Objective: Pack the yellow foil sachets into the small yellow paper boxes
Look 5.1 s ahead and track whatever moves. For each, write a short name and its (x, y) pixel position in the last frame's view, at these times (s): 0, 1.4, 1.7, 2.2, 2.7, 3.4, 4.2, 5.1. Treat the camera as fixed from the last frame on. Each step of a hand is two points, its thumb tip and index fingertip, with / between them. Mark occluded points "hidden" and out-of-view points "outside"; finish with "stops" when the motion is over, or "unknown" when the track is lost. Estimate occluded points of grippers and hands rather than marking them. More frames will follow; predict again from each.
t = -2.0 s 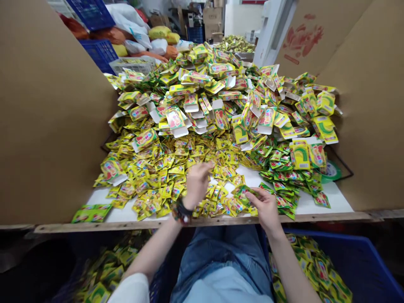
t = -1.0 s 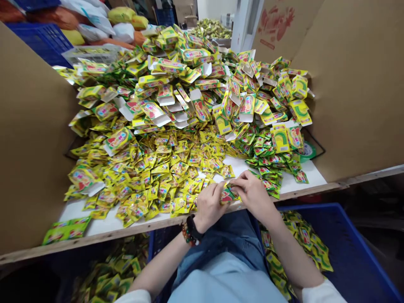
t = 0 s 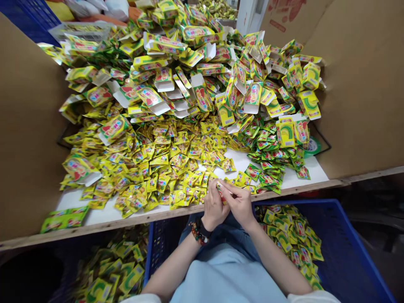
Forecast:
small yellow paper box: (151, 98) (151, 98) (151, 98) (151, 98) (151, 98) (165, 124) (221, 185) (218, 194)
bunch of yellow and green sachets: hidden (245, 167) (217, 178) (215, 178) (239, 182) (234, 184) (227, 178) hidden
left hand: (226, 195)/(220, 179) (196, 177)/(196, 174) (211, 179)/(213, 175) (208, 178)/(208, 173) (150, 105)/(150, 93) (165, 135)/(177, 121) (221, 187)/(224, 170) (223, 196)/(216, 180)
right hand: (221, 191)/(216, 182) (247, 171)/(240, 165) (219, 181)/(215, 172) (221, 179)/(220, 171) (242, 183)/(242, 176) (238, 184)/(238, 177) (231, 175)/(222, 173) (220, 190)/(211, 183)

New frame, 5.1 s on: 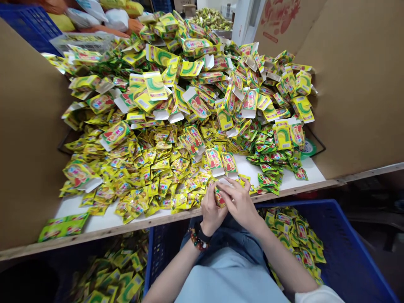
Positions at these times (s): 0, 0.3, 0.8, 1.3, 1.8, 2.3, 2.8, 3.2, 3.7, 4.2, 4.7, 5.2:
small yellow paper box: (215, 160) (215, 160) (215, 160) (215, 160) (215, 160) (215, 160) (215, 160) (216, 165) (223, 198) (223, 200) (224, 199) (227, 197)
bunch of yellow and green sachets: hidden hidden hidden hidden hidden (211, 188) (226, 192) (251, 192) (230, 190) hidden hidden hidden
left hand: (225, 198)/(218, 182) (224, 198)/(217, 184) (224, 199)/(217, 184) (223, 199)/(217, 184) (193, 185)/(191, 181) (196, 179)/(193, 180) (219, 186)/(220, 184) (212, 167)/(223, 161) (227, 206)/(223, 187) (230, 201)/(219, 187) (227, 199)/(221, 182) (227, 200)/(222, 186)
right hand: (222, 192)/(213, 185) (224, 194)/(220, 185) (215, 201)/(212, 188) (218, 203)/(212, 190) (270, 185)/(259, 177) (219, 187)/(219, 184) (232, 189)/(232, 186) (253, 188)/(253, 185) (231, 182)/(224, 182) (229, 196)/(225, 185) (223, 194)/(218, 185) (224, 202)/(221, 185)

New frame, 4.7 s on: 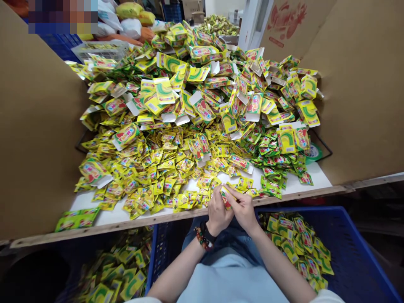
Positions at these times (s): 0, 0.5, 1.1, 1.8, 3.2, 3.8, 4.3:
small yellow paper box: (225, 199) (228, 197) (255, 208) hidden hidden hidden hidden
small yellow paper box: (241, 162) (241, 162) (241, 162) (241, 162) (237, 183) (233, 200) (232, 202)
bunch of yellow and green sachets: hidden hidden hidden hidden (262, 176) (242, 185) hidden
left hand: (229, 200)/(224, 183) (229, 201)/(224, 187) (234, 207)/(224, 184) (211, 179)/(211, 176) (241, 192)/(237, 173) (239, 203)/(232, 188) (238, 204)/(230, 189)
right hand: (225, 195)/(221, 186) (226, 202)/(223, 185) (259, 202)/(252, 191) (257, 190)/(253, 181) (268, 176)/(269, 172) (241, 187)/(236, 181) (236, 194)/(238, 180)

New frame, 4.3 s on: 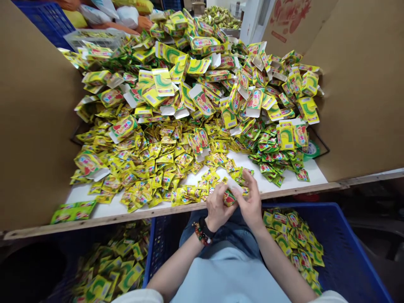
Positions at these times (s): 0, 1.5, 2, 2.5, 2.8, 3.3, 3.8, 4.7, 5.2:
small yellow paper box: (230, 196) (259, 204) hidden hidden hidden hidden hidden hidden hidden
small yellow paper box: (200, 142) (200, 142) (200, 142) (200, 142) (200, 142) (200, 143) (215, 171) (215, 177) (215, 186)
bunch of yellow and green sachets: hidden hidden (241, 175) (230, 175) (224, 182) (237, 184) (244, 172) (219, 167) hidden
left hand: (236, 198)/(228, 184) (253, 213)/(248, 187) (210, 173)/(211, 174) (224, 177)/(221, 186) (224, 181)/(223, 185) (201, 149)/(211, 143) (209, 178)/(216, 161) (219, 182)/(216, 165) (222, 187)/(212, 178)
right hand: (234, 189)/(236, 174) (266, 212)/(262, 207) (244, 171)/(243, 164) unknown

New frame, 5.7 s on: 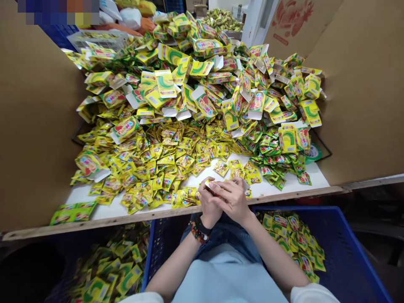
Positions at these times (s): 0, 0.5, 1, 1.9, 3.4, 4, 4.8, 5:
bunch of yellow and green sachets: hidden hidden hidden hidden (241, 170) (261, 182) (239, 183) (238, 183)
left hand: (220, 190)/(210, 181) (221, 188)/(211, 177) (220, 187)/(212, 177) (196, 189)/(199, 182) (236, 184)/(235, 187) (237, 186)/(239, 190) (239, 185)/(234, 187) (237, 183)/(230, 187)
right hand: (212, 194)/(207, 186) (214, 185)/(207, 186) (222, 189)/(210, 186) (210, 199)/(208, 183) (242, 171)/(242, 171) (261, 184)/(261, 181) (243, 184)/(241, 182) (239, 183)/(240, 186)

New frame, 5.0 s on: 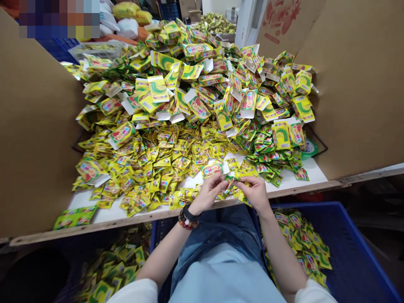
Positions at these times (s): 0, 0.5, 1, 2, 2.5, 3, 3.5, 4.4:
small yellow paper box: (212, 170) (212, 170) (212, 170) (215, 168) (221, 187) (224, 194) (225, 200) (223, 197)
bunch of yellow and green sachets: (231, 182) (230, 185) (235, 187) (241, 172) (233, 177) (235, 186) hidden hidden
left hand: (229, 181)/(224, 186) (224, 178)/(221, 184) (235, 188)/(232, 185) (214, 175)/(215, 164) (220, 191)/(220, 175) (224, 201)/(223, 183) (231, 206)/(226, 188) (230, 201)/(221, 185)
right hand: (233, 182)/(234, 184) (234, 187)/(240, 191) (243, 174)/(245, 186) (242, 170)/(243, 168) (237, 175)/(236, 173) (237, 181)/(233, 180) (232, 188)/(225, 179) (229, 192)/(233, 172)

